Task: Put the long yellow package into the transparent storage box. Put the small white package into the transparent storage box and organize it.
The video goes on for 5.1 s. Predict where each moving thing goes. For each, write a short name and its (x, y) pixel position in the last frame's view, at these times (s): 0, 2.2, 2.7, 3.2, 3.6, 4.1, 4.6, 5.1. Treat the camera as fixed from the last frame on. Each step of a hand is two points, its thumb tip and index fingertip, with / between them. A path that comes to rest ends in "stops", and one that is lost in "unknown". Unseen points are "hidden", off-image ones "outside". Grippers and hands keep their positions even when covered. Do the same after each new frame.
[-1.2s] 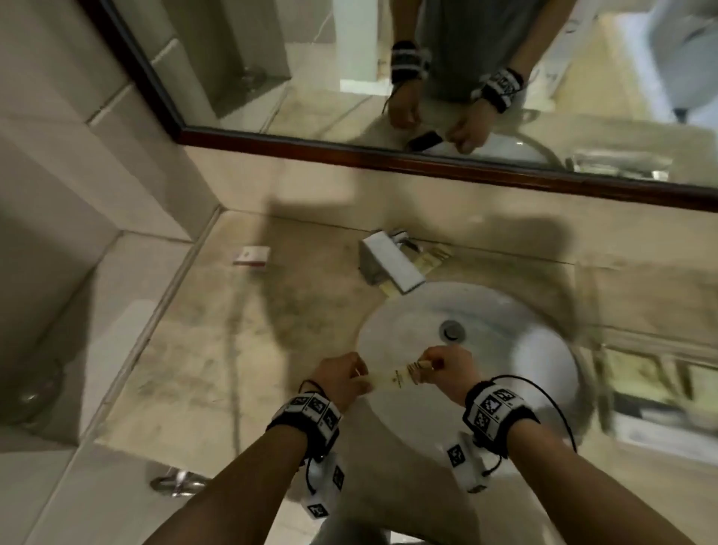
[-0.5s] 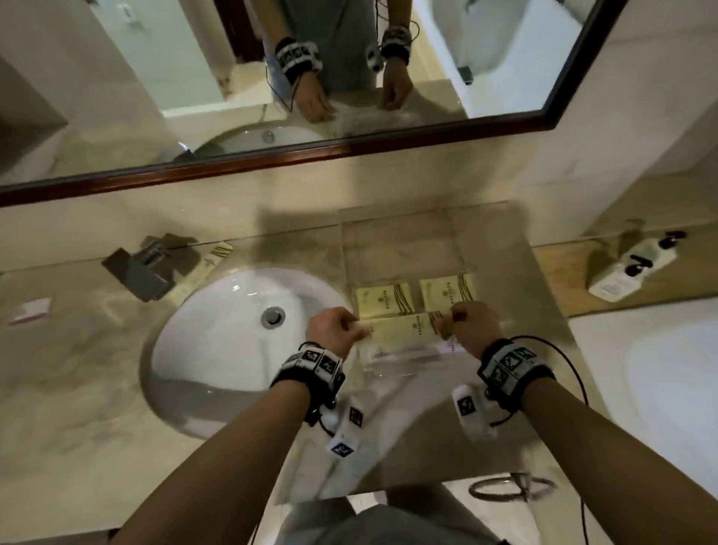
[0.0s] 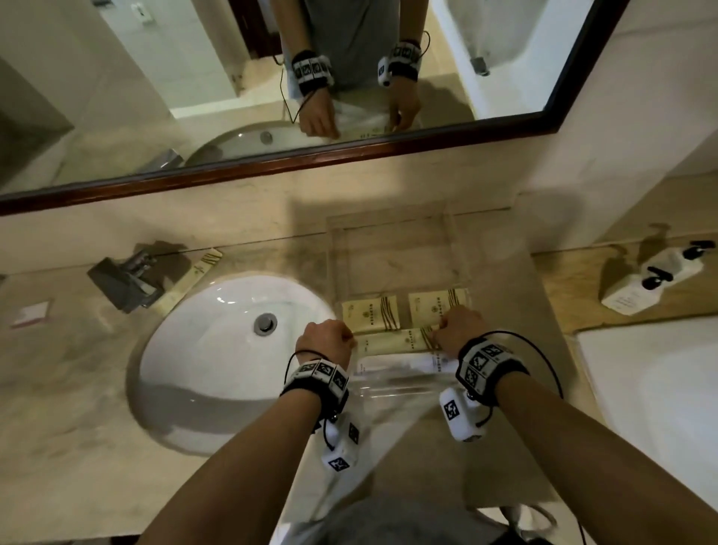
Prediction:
long yellow package: (187, 282) (191, 283) (227, 296) (347, 314) (391, 339) (388, 342) hidden hidden
right hand: (427, 332)/(443, 337) (214, 253)/(222, 256) (265, 276)/(265, 280) (393, 305)/(394, 305) (446, 334)/(452, 345) (441, 342)/(446, 347) (309, 318)/(322, 332) (93, 370)/(92, 379)

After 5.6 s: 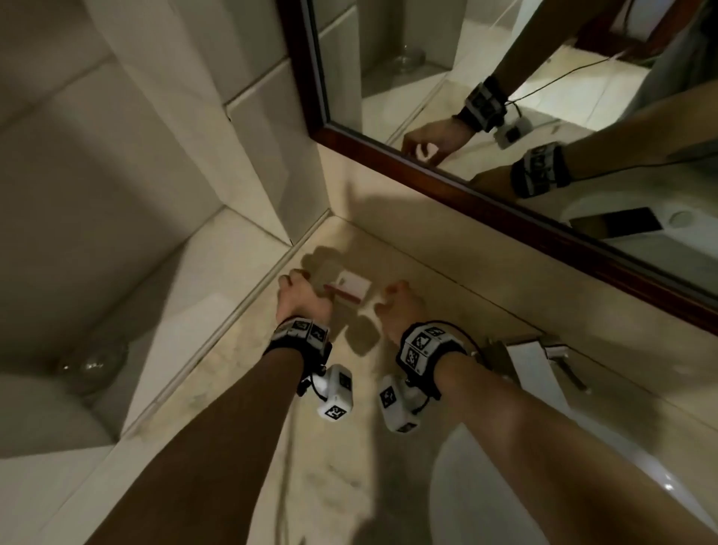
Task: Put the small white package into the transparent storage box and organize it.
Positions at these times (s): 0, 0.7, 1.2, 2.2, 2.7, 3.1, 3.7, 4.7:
small white package with red stripe: (350, 287) (351, 301) (453, 454) outside outside outside outside outside
left hand: (328, 290)/(303, 279) (339, 303)/(333, 303) (432, 451)/(433, 452) outside outside outside outside outside
right hand: (378, 306)/(388, 293) (362, 310)/(373, 300) (459, 472)/(476, 479) outside outside outside outside outside

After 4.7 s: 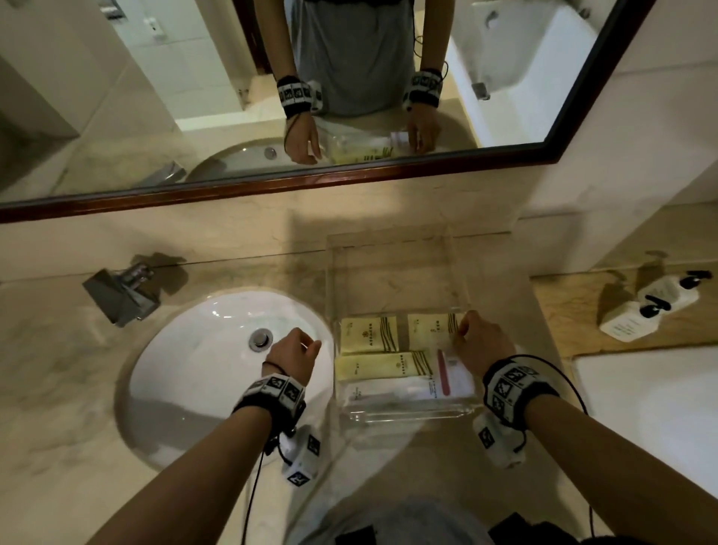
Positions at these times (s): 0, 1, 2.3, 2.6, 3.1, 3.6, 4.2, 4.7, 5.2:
transparent storage box drawer: (406, 366) (406, 366) (406, 367) (406, 364) (406, 354) (405, 352) (402, 344) (400, 333) (398, 325)
left hand: (317, 339)/(309, 345) (404, 374)/(387, 334) (335, 352)/(330, 366) (335, 350)/(331, 365) (336, 340)/(332, 355) (336, 340)/(331, 353) (333, 330)/(328, 344) (330, 314)/(328, 331) (337, 313)/(331, 326)
right hand: (457, 330)/(463, 330) (415, 375)/(416, 332) (462, 346)/(467, 344) (462, 345)/(465, 341) (465, 326)/(467, 326) (466, 321)/(468, 323) (464, 316)/(464, 320) (462, 312)/(463, 330) (443, 308)/(457, 324)

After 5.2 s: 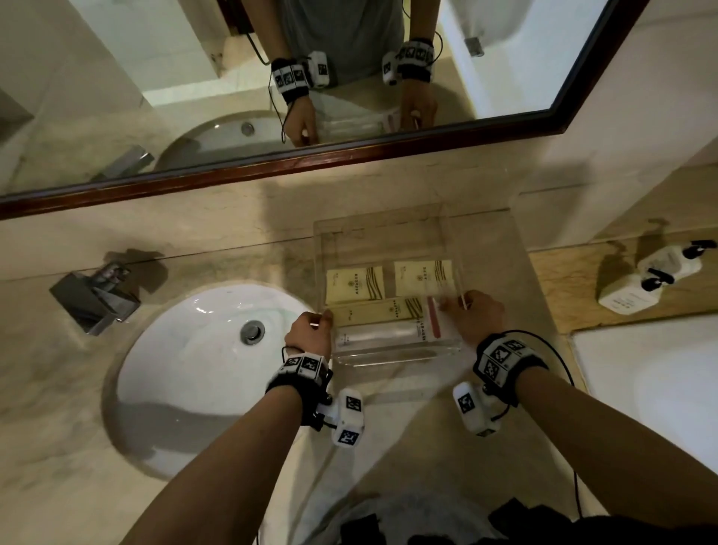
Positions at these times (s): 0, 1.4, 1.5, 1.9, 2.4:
transparent storage box drawer: (394, 312) (389, 292) (389, 287) (390, 281) (390, 281)
left hand: (328, 307)/(323, 320) (328, 311)/(322, 317) (327, 316)/(324, 319) (320, 314)/(322, 318) (334, 319)/(345, 320)
right hand: (440, 297)/(455, 312) (454, 294)/(464, 298) (464, 293)/(465, 297) (472, 282)/(466, 296) (467, 296)/(452, 306)

